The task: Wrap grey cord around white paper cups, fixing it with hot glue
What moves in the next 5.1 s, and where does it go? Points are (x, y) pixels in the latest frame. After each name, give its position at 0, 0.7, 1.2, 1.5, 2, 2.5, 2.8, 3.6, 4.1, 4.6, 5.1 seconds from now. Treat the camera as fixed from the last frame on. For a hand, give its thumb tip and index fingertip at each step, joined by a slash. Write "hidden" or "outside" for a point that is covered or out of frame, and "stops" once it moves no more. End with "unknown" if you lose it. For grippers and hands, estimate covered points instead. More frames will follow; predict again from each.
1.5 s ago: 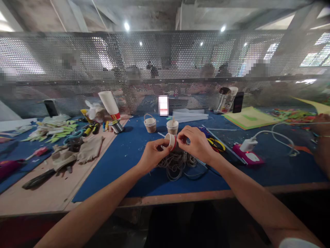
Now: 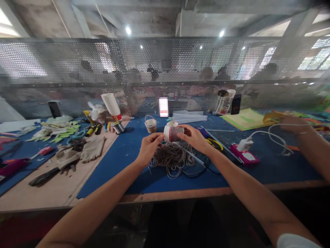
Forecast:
left hand: (165, 136)/(167, 135) (162, 135)/(163, 138) (166, 140)/(166, 135) (163, 138)/(166, 133) (164, 136)/(165, 134) (167, 139)/(167, 137) stops
right hand: (178, 134)/(177, 127) (186, 125)/(179, 127) (180, 133)/(179, 124) (178, 137)/(180, 124) (177, 141)/(175, 127) (177, 139)/(176, 132) (176, 140)/(173, 135) (176, 139)/(174, 129) (180, 141)/(175, 129) stops

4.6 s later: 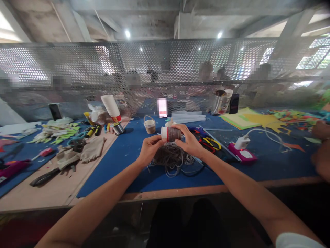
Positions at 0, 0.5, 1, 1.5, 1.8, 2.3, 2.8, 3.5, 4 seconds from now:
cord-wrapped paper cup with red stripe: (171, 134) (171, 135) (171, 135) (164, 129) (156, 131) (152, 130) (152, 132) (151, 135) (152, 135)
translucent hot glue stick: (197, 159) (197, 159) (197, 159) (197, 159) (197, 159) (180, 139) (189, 128) (184, 128) (185, 125)
left hand: (167, 140)/(169, 139) (166, 140)/(168, 138) (167, 140)/(169, 138) (159, 133)/(161, 130) (154, 132)/(154, 130) (149, 130)/(149, 128) (149, 131)/(149, 128) (151, 134)/(152, 130) (153, 135)/(153, 130)
right hand: (178, 140)/(172, 127) (178, 140)/(172, 127) (178, 140)/(172, 128) (181, 131)/(178, 125) (178, 145)/(181, 145) (184, 142)/(186, 141) (192, 131)/(192, 132) (188, 130)/(185, 134) (188, 129)/(184, 133)

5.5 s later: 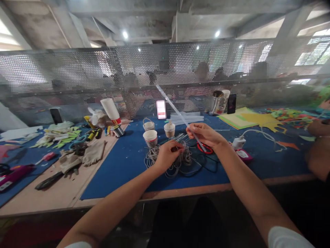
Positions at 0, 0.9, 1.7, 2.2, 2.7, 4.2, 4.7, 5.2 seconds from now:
translucent hot glue stick: (182, 119) (202, 103) hidden hidden (189, 116) hidden hidden hidden
right hand: (192, 128)/(189, 132) (219, 111)/(220, 111) unknown

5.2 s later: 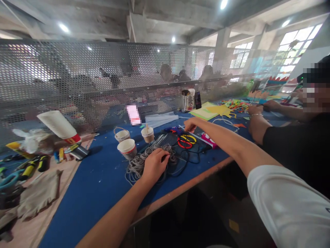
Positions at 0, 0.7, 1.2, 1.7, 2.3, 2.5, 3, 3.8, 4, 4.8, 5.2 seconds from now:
translucent hot glue stick: hidden (170, 100) (159, 114) hidden hidden hidden hidden hidden hidden hidden hidden
small green paper scrap: hidden hidden hidden (143, 127) (143, 127) (143, 127) (142, 126) (142, 118) (147, 118) (179, 127) (179, 127)

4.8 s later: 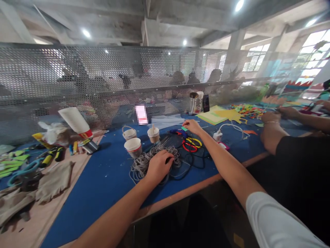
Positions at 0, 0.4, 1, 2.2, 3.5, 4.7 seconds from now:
left hand: (172, 158)/(174, 159) (173, 158)/(174, 158) (173, 158)/(174, 158) (159, 143)/(159, 142) (149, 140)/(150, 141) (159, 143)/(157, 136)
right hand: (185, 126)/(182, 126) (185, 128)/(182, 128) (181, 131)/(178, 130) (161, 144)/(159, 147) (163, 141)/(162, 141) (165, 135)/(165, 140)

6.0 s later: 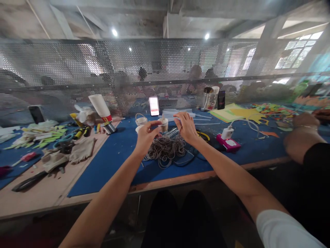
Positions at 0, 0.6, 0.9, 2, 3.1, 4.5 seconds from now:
left hand: (162, 129)/(161, 124) (175, 140)/(173, 140) (179, 143)/(175, 144) (172, 134)/(171, 131) (162, 129)/(159, 122) (159, 125)/(162, 127)
right hand: (175, 120)/(173, 117) (170, 126)/(168, 123) (170, 126)/(167, 122) (171, 124)/(168, 122) (171, 124)/(168, 123) (167, 135)/(164, 135)

